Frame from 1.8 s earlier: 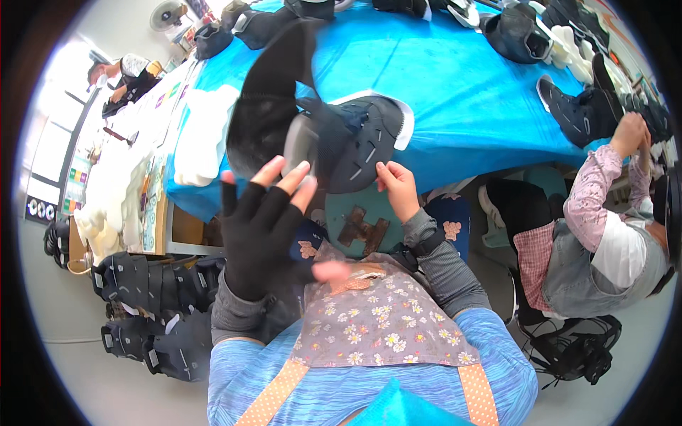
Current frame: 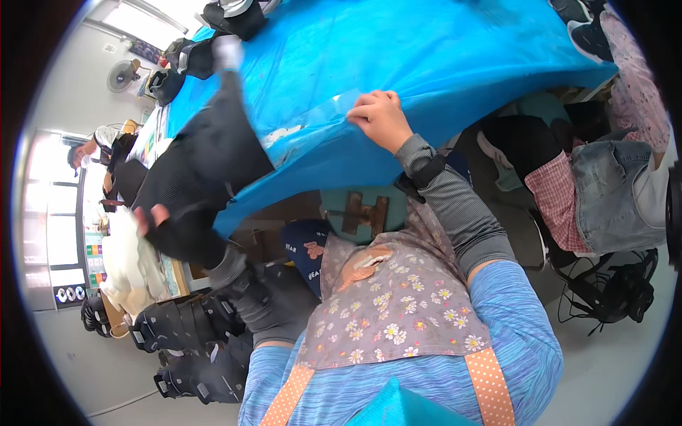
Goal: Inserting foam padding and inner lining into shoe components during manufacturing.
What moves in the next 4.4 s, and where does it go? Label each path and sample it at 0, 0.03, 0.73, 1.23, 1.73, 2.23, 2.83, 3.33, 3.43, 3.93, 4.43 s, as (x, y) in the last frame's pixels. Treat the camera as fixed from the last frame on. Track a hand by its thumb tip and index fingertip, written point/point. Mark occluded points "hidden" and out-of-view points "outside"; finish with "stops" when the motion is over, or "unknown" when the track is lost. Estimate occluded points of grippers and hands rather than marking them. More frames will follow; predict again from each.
black shoe upper with lining and foam padding: (208, 160) (191, 173) (235, 268) (256, 250) (325, 264) (334, 248) (333, 198) (336, 210) (338, 210) (344, 209) (336, 207)
left hand: (176, 198)/(159, 200) (160, 214)/(142, 217) (207, 291)/(188, 298) (287, 329)/(312, 353) (301, 384)/(315, 391) (345, 378)/(353, 383) (318, 246)/(316, 227) (320, 227)/(313, 215) (321, 223)/(313, 208) (327, 200)/(325, 192) (325, 202)/(325, 195)
right hand: (352, 116)/(352, 117) (353, 116)/(352, 117) (358, 190)/(351, 184) (343, 284)/(295, 238) (357, 261)/(322, 245) (354, 243)/(329, 241) (345, 217)/(327, 208) (358, 213)/(348, 204) (354, 211)/(344, 205) (334, 196)/(336, 197) (326, 198)/(325, 203)

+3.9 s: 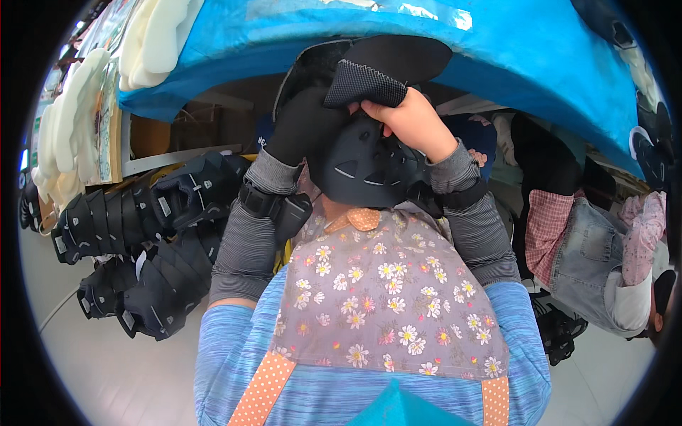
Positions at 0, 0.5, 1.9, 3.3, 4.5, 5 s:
right hand: (364, 105)/(362, 106) (360, 105)/(353, 109) (350, 106)/(345, 114) (363, 115)/(365, 105) (364, 100)/(352, 97) (356, 101)/(355, 105)

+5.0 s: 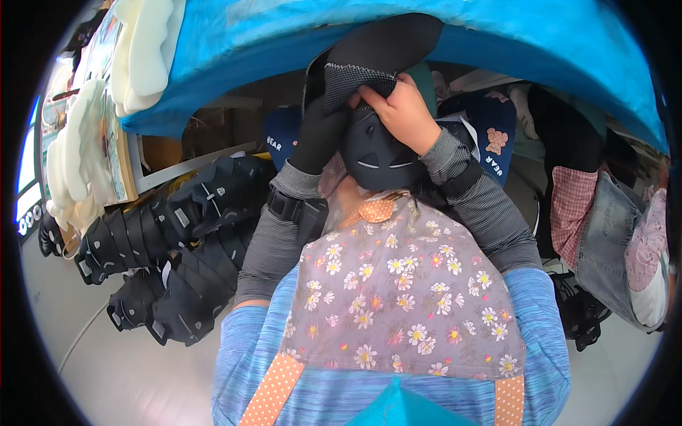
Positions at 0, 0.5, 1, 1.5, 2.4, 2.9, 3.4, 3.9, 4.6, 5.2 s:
black shoe upper with lining and foam padding: (370, 109) (369, 109) (367, 110) (363, 110) (373, 109) (373, 110) (371, 114) (367, 109) (355, 115) (359, 118)
left hand: (351, 100)/(359, 92) (349, 106)/(358, 90) (347, 107)/(353, 92) (342, 103)/(350, 89) (355, 91)/(356, 87) (356, 96)/(357, 93) (337, 101)/(347, 91) (317, 132)/(319, 117) (290, 145)/(289, 149) (294, 100)/(279, 96)
right hand: (358, 92)/(358, 95) (355, 92)/(355, 102) (354, 97)/(353, 103) (349, 98)/(349, 105) (360, 82)/(353, 81) (358, 84)/(353, 92) (458, 106)/(447, 95) (399, 159)/(383, 135) (417, 130)/(384, 125) (414, 130)/(390, 119)

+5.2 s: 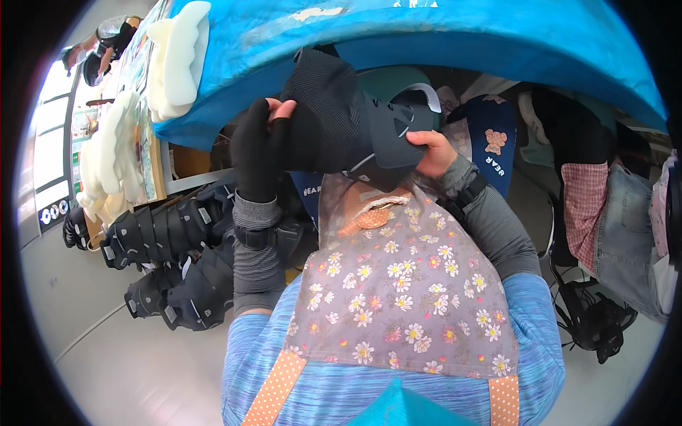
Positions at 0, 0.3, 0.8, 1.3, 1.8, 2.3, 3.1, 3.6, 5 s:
black shoe upper with lining and foam padding: (355, 122) (356, 123) (363, 119) (361, 123) (371, 123) (376, 122) (378, 123) (378, 123) (368, 120)
left hand: (295, 107)/(283, 105) (326, 147)/(318, 136) (350, 106)/(346, 108) (324, 76)/(321, 78) (346, 73)/(337, 80) (345, 70)/(334, 78) (355, 83)/(349, 89) (350, 82)/(342, 88) (343, 101)/(348, 99)
right hand: (410, 132)/(388, 124) (413, 165)/(383, 157) (402, 136)/(382, 126) (394, 136)/(368, 123) (394, 133)/(377, 119) (392, 149)/(373, 132) (391, 147)/(373, 129) stops

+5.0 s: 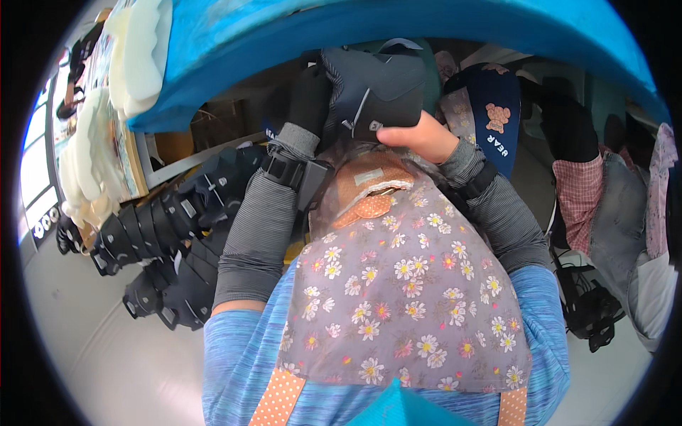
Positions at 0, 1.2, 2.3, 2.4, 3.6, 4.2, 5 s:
black shoe upper with lining and foam padding: (364, 92) (336, 81) (358, 87) (357, 84) (365, 89) stops
left hand: (335, 70)/(341, 68) (327, 72)/(324, 68) (324, 26)/(320, 29) (327, 28)/(323, 29) (337, 45)/(332, 42) stops
right hand: (390, 124)/(370, 98) (375, 105)/(355, 91) (388, 121)/(364, 98) (389, 120)/(366, 97) (390, 112)/(372, 94) stops

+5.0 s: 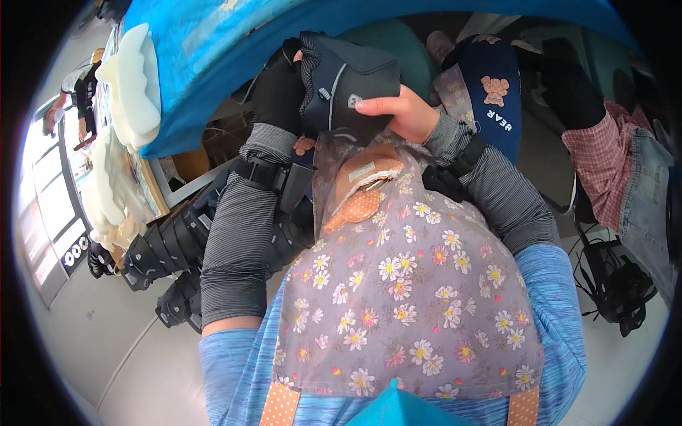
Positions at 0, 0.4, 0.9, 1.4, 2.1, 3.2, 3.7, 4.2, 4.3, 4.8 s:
black shoe upper with lining and foam padding: (341, 85) (345, 88) (339, 86) (338, 84) (308, 97) (334, 101) (363, 104) (362, 112) stops
left hand: (301, 51)/(303, 51) (309, 55)/(313, 46) (296, 53)/(303, 54) (285, 59)/(289, 53) (286, 142)/(291, 130) (273, 53)/(275, 49) (318, 49)/(317, 55) (311, 51)/(309, 58) (316, 51)/(313, 59) (312, 45)/(311, 57)
right hand: (360, 102)/(342, 88) (362, 109)/(345, 97) (364, 98)/(343, 84) (359, 114)/(351, 92) (369, 126)/(350, 91) (403, 110)/(359, 92) (399, 92)/(366, 86) (407, 85)/(366, 82) (405, 83)/(365, 83) (412, 82)/(369, 80)

